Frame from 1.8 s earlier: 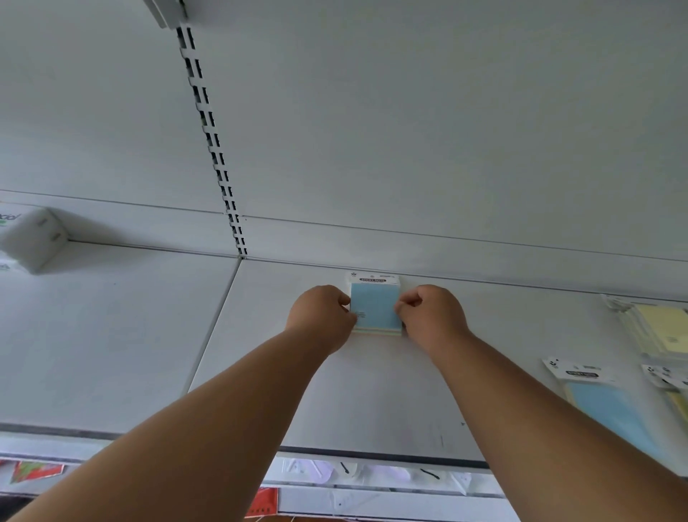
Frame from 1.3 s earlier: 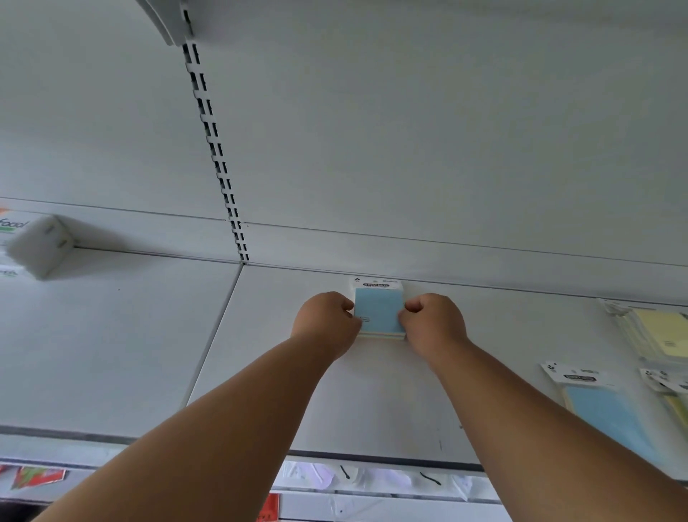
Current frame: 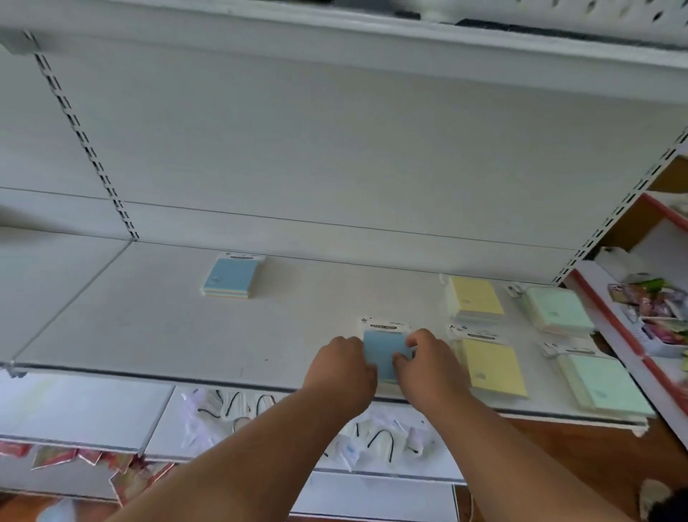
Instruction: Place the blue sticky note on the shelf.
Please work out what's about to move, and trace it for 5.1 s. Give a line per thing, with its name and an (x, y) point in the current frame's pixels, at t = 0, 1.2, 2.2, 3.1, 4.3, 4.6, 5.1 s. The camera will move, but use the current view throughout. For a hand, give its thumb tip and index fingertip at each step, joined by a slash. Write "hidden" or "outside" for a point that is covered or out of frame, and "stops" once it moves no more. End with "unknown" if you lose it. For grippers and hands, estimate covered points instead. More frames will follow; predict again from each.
large blue sticky note stack: (386, 351) (182, 319) (192, 341) (189, 339) (200, 342) stops
left hand: (369, 360)/(359, 359) (154, 325)/(157, 326) (158, 329)/(157, 346) (159, 366)/(150, 361) (171, 340)/(178, 328) (182, 310)/(189, 302) (378, 309)/(380, 304)
right hand: (396, 351)/(407, 339) (201, 333)/(207, 330) (223, 338)/(228, 359) (209, 374)/(217, 378) (225, 347)/(221, 348) (262, 320)/(264, 325) (430, 301)/(428, 297)

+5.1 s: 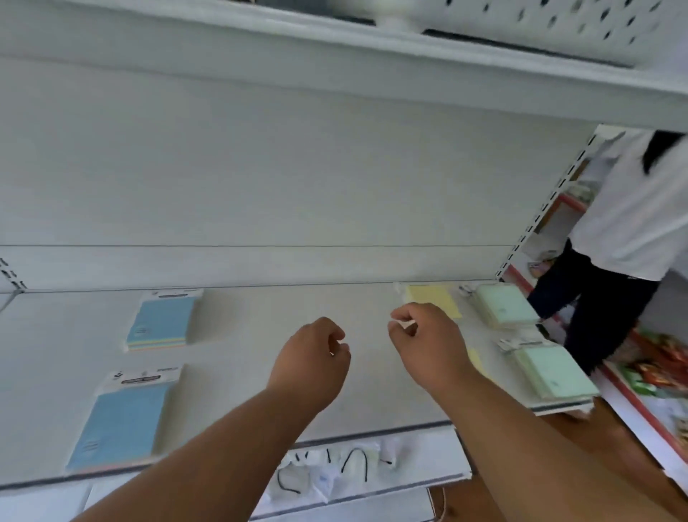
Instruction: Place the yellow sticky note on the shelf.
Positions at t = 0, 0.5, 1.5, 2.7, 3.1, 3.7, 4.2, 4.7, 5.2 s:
small yellow sticky note stack: (433, 298) (428, 302) (314, 324) (311, 310) stops
left hand: (341, 338)/(342, 330) (417, 318)/(422, 313) (287, 350)/(280, 311) (270, 316)/(272, 317) (292, 331)/(278, 331) (296, 324)/(275, 327) (290, 326)/(277, 318) (282, 309)/(279, 305) (295, 304)/(285, 302)
right hand: (393, 320)/(390, 315) (444, 304)/(443, 296) (320, 345)/(322, 318) (337, 297)/(343, 324) (327, 328)/(343, 333) (329, 326)/(346, 331) (335, 324)/(345, 328) (329, 300)/(331, 310) (329, 306)/(331, 313)

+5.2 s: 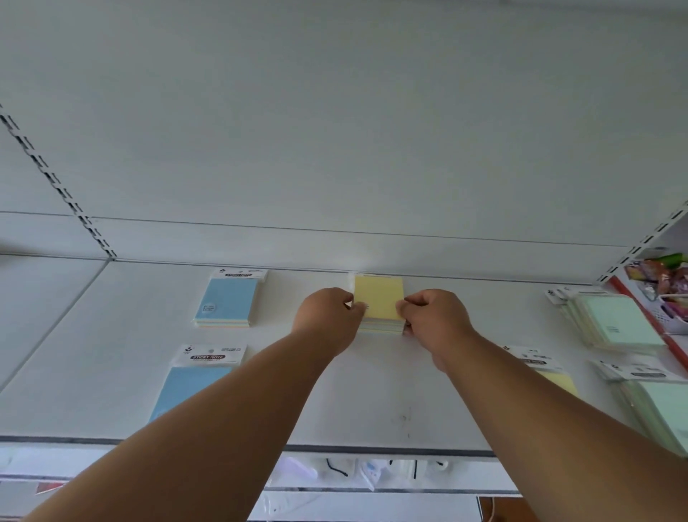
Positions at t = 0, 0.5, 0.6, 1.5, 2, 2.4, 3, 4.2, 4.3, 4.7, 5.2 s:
large yellow sticky note stack: (554, 379) (554, 379) (554, 379) (498, 379) (397, 369) (381, 373) (384, 379) (382, 382) stops
left hand: (359, 297)/(347, 292) (393, 353)/(395, 344) (415, 367)/(418, 360) (499, 408)/(509, 418) (365, 386)/(372, 362) (341, 399)/(344, 357) (342, 406)/(349, 400) (362, 420)/(341, 411) (361, 419)/(342, 409) (364, 424)/(344, 421) (349, 405)/(353, 421)
right hand: (395, 301)/(396, 309) (443, 337)/(445, 335) (472, 347)/(471, 339) (533, 389)/(545, 387) (403, 388)/(408, 360) (385, 401)/(391, 377) (401, 405)/(403, 402) (406, 432)/(432, 448) (406, 430)/(433, 447) (413, 430)/(436, 446) (415, 400)/(413, 399)

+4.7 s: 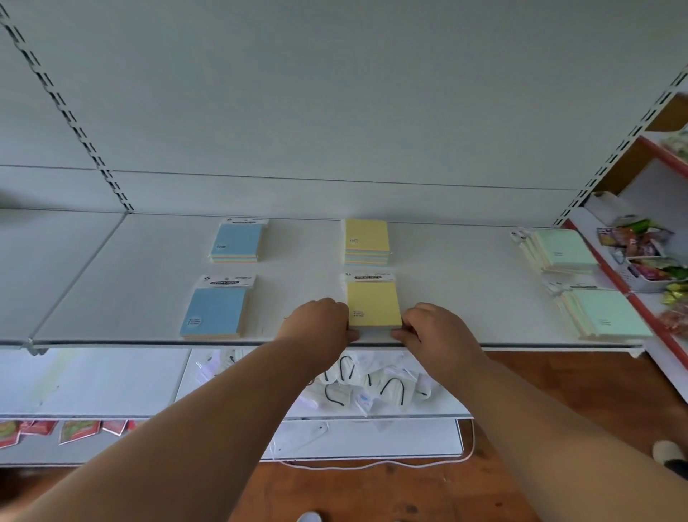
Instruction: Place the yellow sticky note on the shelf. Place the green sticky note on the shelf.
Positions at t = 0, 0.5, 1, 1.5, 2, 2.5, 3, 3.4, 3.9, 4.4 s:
small green sticky note stack: (560, 249) (560, 249) (560, 249) (560, 249) (555, 247) (536, 243) (487, 253) (493, 255) (498, 238) (494, 242)
left hand: (356, 327)/(340, 326) (343, 308)/(347, 321) (345, 309)/(346, 318) (423, 287)/(420, 290) (543, 250)/(530, 248) (548, 247)/(518, 246) (472, 278)/(477, 245) (479, 279)/(481, 237) (490, 239)/(476, 235) (466, 243)/(453, 238)
right hand: (395, 328)/(412, 337) (396, 306)/(394, 308) (397, 305)/(396, 307) (473, 275)/(469, 278) (581, 232)/(581, 223) (550, 240)/(551, 233) (502, 270)/(512, 244) (513, 273)/(506, 246) (516, 236)/(514, 250) (529, 236)/(529, 254)

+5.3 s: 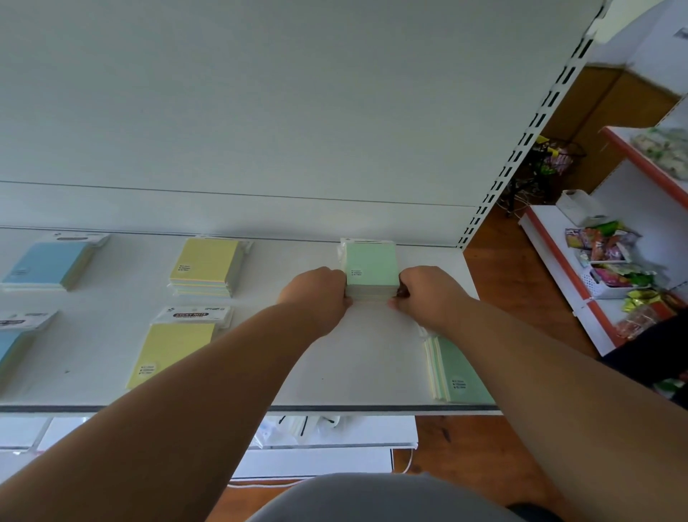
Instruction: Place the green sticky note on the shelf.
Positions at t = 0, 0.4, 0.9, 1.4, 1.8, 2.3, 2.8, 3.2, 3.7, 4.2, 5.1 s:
large green sticky note stack: (457, 372) (457, 372) (457, 372) (457, 372) (457, 372) (466, 372) (423, 375) (375, 351) stops
left hand: (348, 293)/(335, 294) (342, 293)/(331, 297) (352, 265)/(350, 279) (352, 265)/(349, 276) (368, 304)/(367, 302) (443, 346)/(423, 348) (396, 370)/(400, 360) (346, 374)/(354, 337) (343, 370)/(345, 332) (351, 351)/(339, 379) (345, 383)/(334, 389)
right hand: (392, 299)/(408, 300) (391, 298)/(412, 302) (389, 260)/(388, 279) (396, 255)/(399, 281) (438, 285)/(423, 304) (466, 333)/(485, 325) (424, 348)/(423, 350) (388, 352)/(396, 322) (390, 370)/(393, 347) (393, 340)/(410, 383) (399, 386)/(416, 396)

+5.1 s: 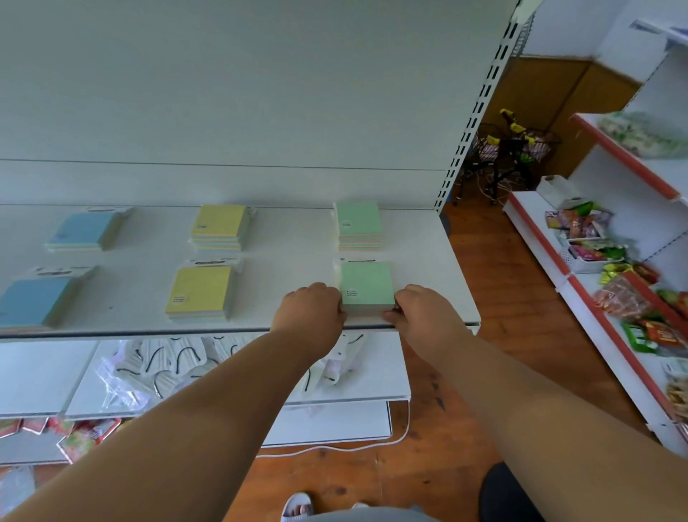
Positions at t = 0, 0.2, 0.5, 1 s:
left hand: (340, 307)/(332, 312) (322, 307)/(327, 300) (344, 284)/(340, 302) (344, 286)/(340, 305)
right hand: (384, 308)/(398, 313) (405, 309)/(399, 305) (392, 277)/(388, 295) (388, 278)/(384, 296)

